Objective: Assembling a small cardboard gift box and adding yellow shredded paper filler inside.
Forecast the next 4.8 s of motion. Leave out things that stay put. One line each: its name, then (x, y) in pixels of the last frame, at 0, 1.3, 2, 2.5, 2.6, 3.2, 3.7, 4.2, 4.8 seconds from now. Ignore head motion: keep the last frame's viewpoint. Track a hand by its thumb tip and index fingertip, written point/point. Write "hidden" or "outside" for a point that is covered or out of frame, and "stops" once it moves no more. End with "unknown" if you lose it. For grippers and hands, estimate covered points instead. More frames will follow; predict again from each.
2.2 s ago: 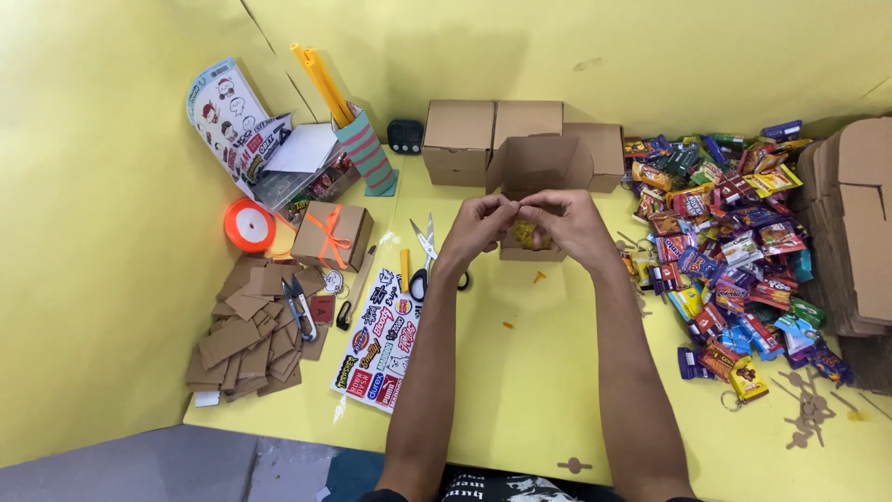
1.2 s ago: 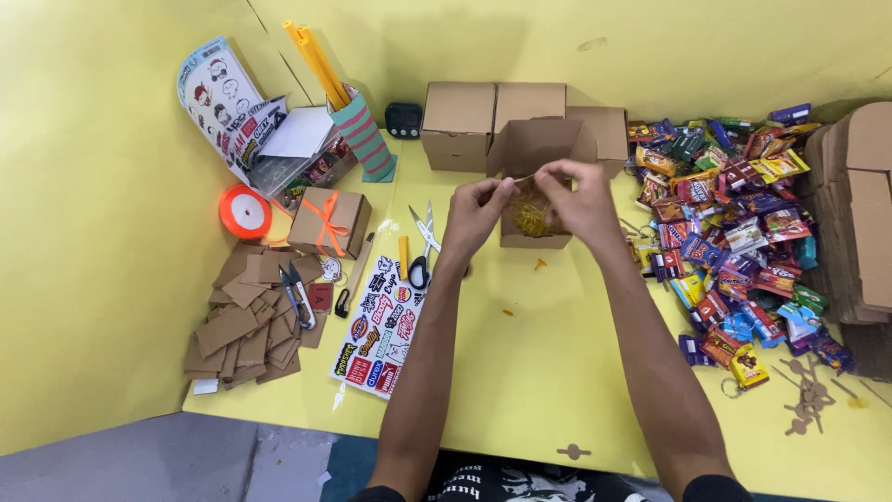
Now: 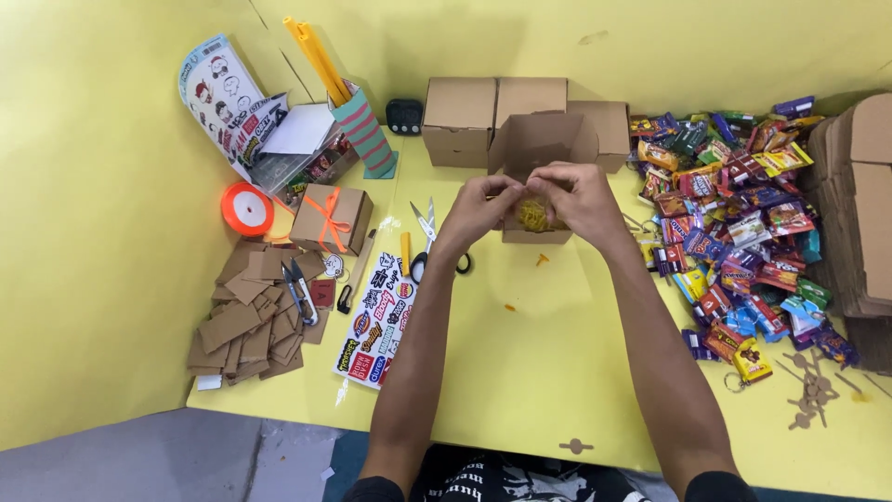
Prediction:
yellow shredded paper strands: (527, 188) (527, 183) (515, 180) (513, 185) (514, 184) (526, 179) (536, 181) (525, 186) (533, 171)
left hand: (520, 190)/(528, 193) (522, 186)/(529, 190) (491, 190)/(499, 189) (510, 190)/(518, 188) (513, 197)/(521, 190) (508, 165)/(520, 154) (525, 193)/(530, 184) (520, 192)/(526, 186) (524, 181)/(530, 186)
right hand: (533, 181)/(522, 178) (531, 172)/(526, 175) (536, 194)/(542, 191) (522, 187)/(513, 181) (522, 187)/(515, 183) (538, 178)/(532, 179) (546, 168)/(542, 172) (528, 181)/(529, 164) (543, 168)/(538, 169)

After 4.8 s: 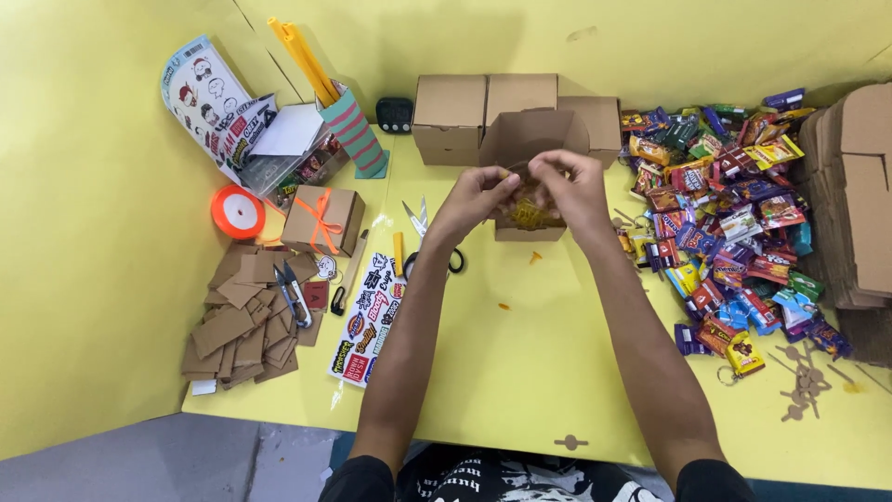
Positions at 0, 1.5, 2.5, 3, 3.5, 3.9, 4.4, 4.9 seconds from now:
yellow shredded paper strands: (524, 169) (517, 180) (526, 177) (527, 177) (527, 177) (526, 190) (530, 177) (525, 175)
left hand: (515, 178)/(521, 184) (518, 181)/(527, 183) (515, 183)/(521, 188) (515, 186)/(520, 190) (515, 185)/(523, 187) (518, 199)/(525, 194) (522, 187)/(525, 196) (512, 176)/(515, 187)
right hand: (534, 165)/(529, 166) (520, 185)/(515, 172) (541, 176)/(531, 175) (544, 172)/(534, 169) (540, 177)/(534, 170) (532, 182)/(524, 178) (549, 170)/(541, 167) (546, 165)/(536, 169)

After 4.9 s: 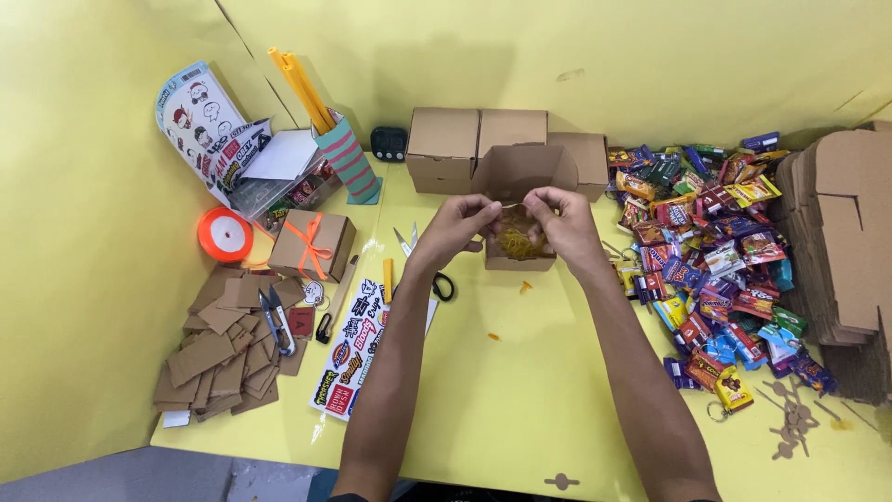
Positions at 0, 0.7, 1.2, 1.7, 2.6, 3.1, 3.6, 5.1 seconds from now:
yellow shredded paper strands: (511, 205) (506, 204) (503, 209) (509, 202) (500, 210) (498, 211) (508, 206) (506, 222)
left hand: (498, 206)/(501, 216) (493, 203)/(497, 203) (491, 200)/(490, 200) (496, 207)/(503, 202) (496, 212)/(501, 213) (495, 214)/(502, 213) (494, 218)/(500, 212) (504, 227)/(514, 218)
right hand: (532, 196)/(522, 200) (525, 208)/(514, 204) (516, 206)/(508, 207) (529, 200)/(520, 200) (506, 207)/(502, 208) (504, 211)/(499, 204) (526, 206)/(516, 200) (528, 285)/(527, 284)

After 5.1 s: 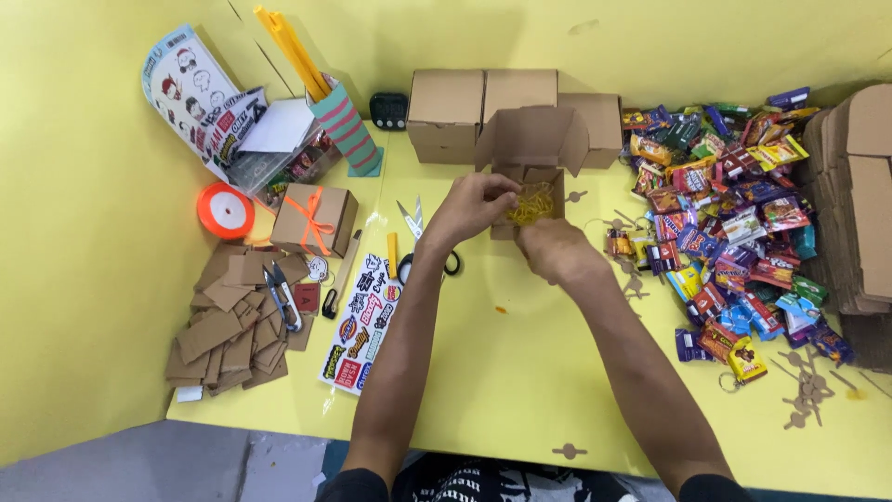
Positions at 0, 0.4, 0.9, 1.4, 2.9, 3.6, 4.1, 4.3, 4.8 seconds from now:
yellow shredded paper strands: (517, 197) (517, 194) (529, 177) (535, 174) (518, 173) (522, 173) (527, 172) (529, 168) (506, 177)
small folded yellow-orange paper scrap: hidden (529, 257) (531, 169) (536, 171) hidden hidden hidden hidden hidden
left hand: (515, 201)/(524, 192) (511, 198)/(524, 188) (529, 175)/(536, 157) (536, 183)/(535, 172) (516, 176)/(521, 181) (517, 174)/(519, 184) (518, 177)/(523, 175) (514, 176)/(519, 176) (506, 172)/(510, 176)
right hand: (539, 260)/(538, 259) (536, 260)/(533, 259) (538, 169)/(530, 172) (545, 155)/(536, 163) (522, 163)/(519, 175) (528, 165)/(522, 173) (535, 159)/(529, 166) (547, 154)/(536, 161) (509, 180)/(509, 145)

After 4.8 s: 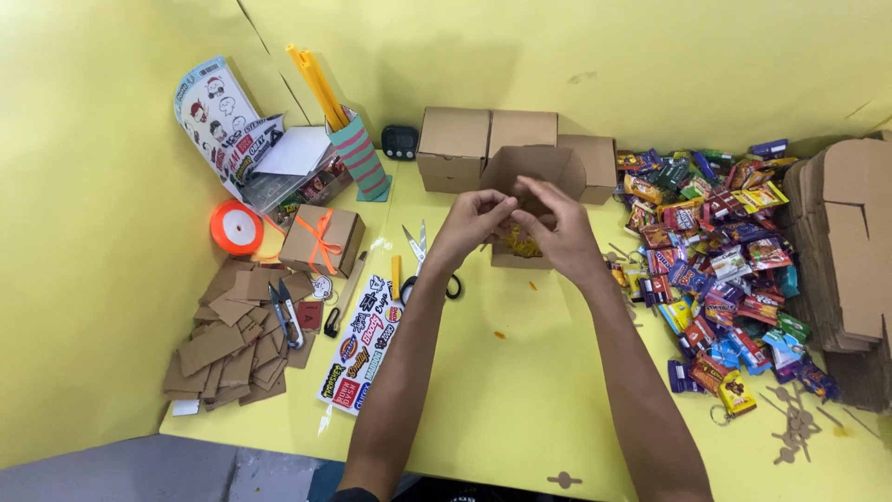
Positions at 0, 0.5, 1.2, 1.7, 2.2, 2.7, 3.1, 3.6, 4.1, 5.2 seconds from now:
right hand: (516, 210)/(517, 177) (536, 196)/(528, 195) (532, 201)/(527, 203) (525, 202)/(520, 200) (520, 210)/(513, 208) (515, 213)/(509, 210) (519, 210)/(513, 209) (515, 209)/(511, 209) (512, 209)/(509, 209) (527, 201)/(517, 195)

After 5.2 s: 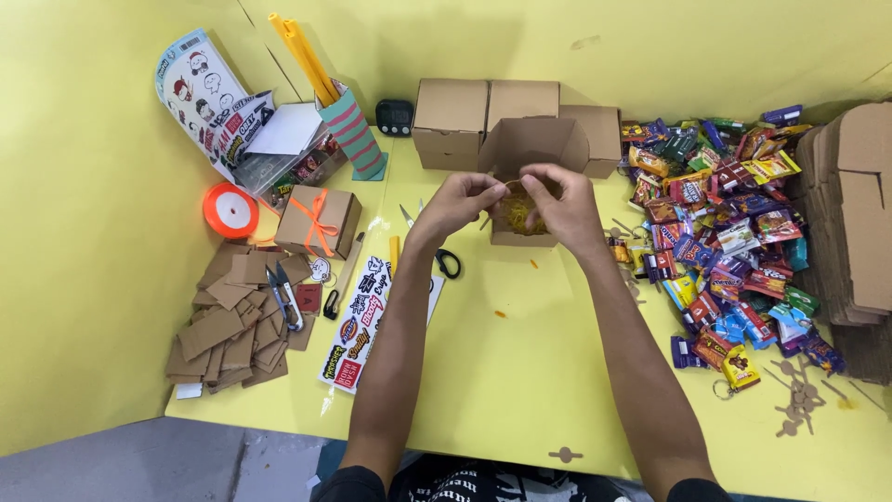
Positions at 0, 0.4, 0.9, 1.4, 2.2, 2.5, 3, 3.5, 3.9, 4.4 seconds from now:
left hand: (502, 190)/(510, 191) (504, 192)/(510, 198) (504, 190)/(508, 195) (528, 186)/(530, 173) (511, 192)/(516, 203) (511, 181)/(512, 199) (508, 191)/(508, 200) (507, 185)/(506, 190) (506, 197)/(510, 179) (504, 190)/(510, 191)
right hand: (528, 177)/(518, 170) (519, 181)/(516, 186) (518, 186)/(513, 186) (521, 181)/(514, 183) (514, 186)/(511, 185) (536, 175)/(529, 181) (516, 192)/(512, 194) (507, 191)/(504, 186) (522, 182)/(517, 183) (509, 189)/(508, 177)

